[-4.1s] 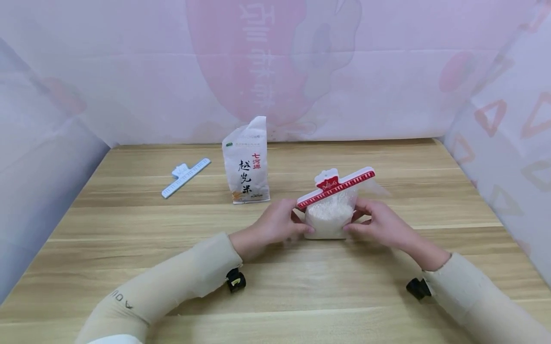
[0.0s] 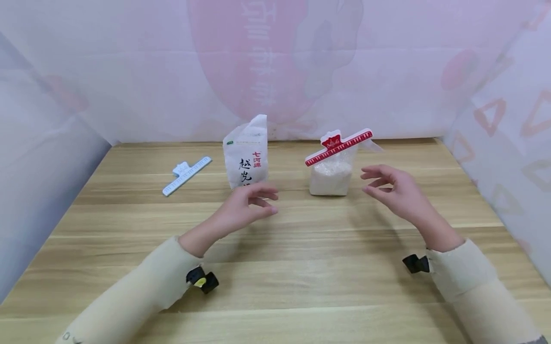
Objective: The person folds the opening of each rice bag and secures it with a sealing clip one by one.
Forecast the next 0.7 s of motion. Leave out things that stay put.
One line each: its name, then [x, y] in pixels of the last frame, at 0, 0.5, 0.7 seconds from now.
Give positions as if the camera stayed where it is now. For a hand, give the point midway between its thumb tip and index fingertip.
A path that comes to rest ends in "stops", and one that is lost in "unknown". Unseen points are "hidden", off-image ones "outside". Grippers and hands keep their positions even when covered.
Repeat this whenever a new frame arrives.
left hand: [270, 200] [229, 194] [219, 183]
right hand: [354, 179] [337, 176] [327, 173]

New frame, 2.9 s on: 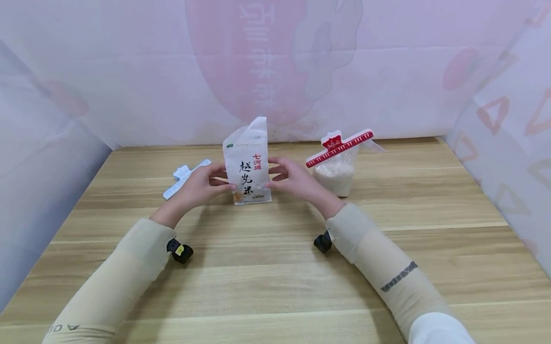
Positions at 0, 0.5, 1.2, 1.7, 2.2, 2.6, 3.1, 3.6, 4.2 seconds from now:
white printed rice bag: [248, 166] [248, 167] [253, 172] [259, 178] [267, 185] [273, 193] [280, 203] [286, 213] [294, 228]
left hand: [229, 179] [229, 181] [234, 187] [239, 192] [246, 199] [251, 206] [258, 217] [263, 228] [269, 243]
right hand: [258, 171] [254, 174] [259, 179] [265, 187] [273, 196] [278, 204] [284, 214] [291, 225] [298, 239]

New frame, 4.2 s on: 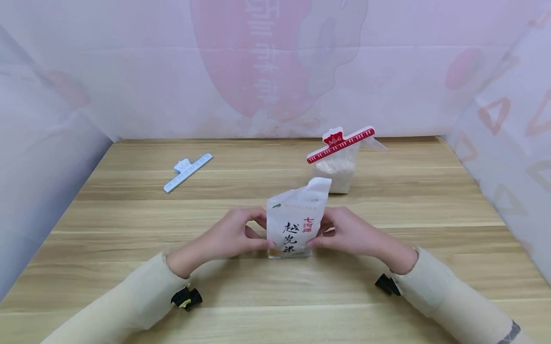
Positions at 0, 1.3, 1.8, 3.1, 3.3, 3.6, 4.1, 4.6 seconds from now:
left hand: [268, 237] [277, 198] [284, 200] [278, 204] [279, 204] [274, 207] [273, 210] [269, 213]
right hand: [298, 234] [302, 183] [296, 194] [292, 196] [292, 195] [294, 196] [293, 199] [292, 201]

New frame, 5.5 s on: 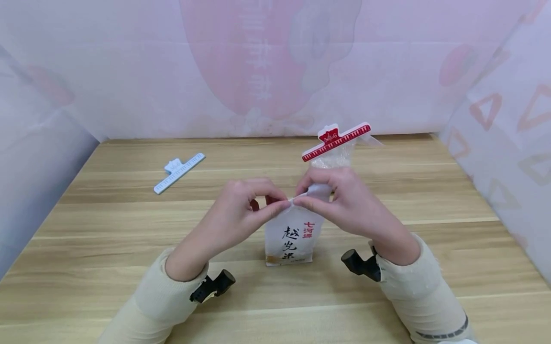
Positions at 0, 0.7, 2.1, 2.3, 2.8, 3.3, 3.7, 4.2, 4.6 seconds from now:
left hand: [283, 207] [273, 213] [283, 205] [280, 206] [269, 217] [264, 216] [264, 216] [268, 213] [227, 200]

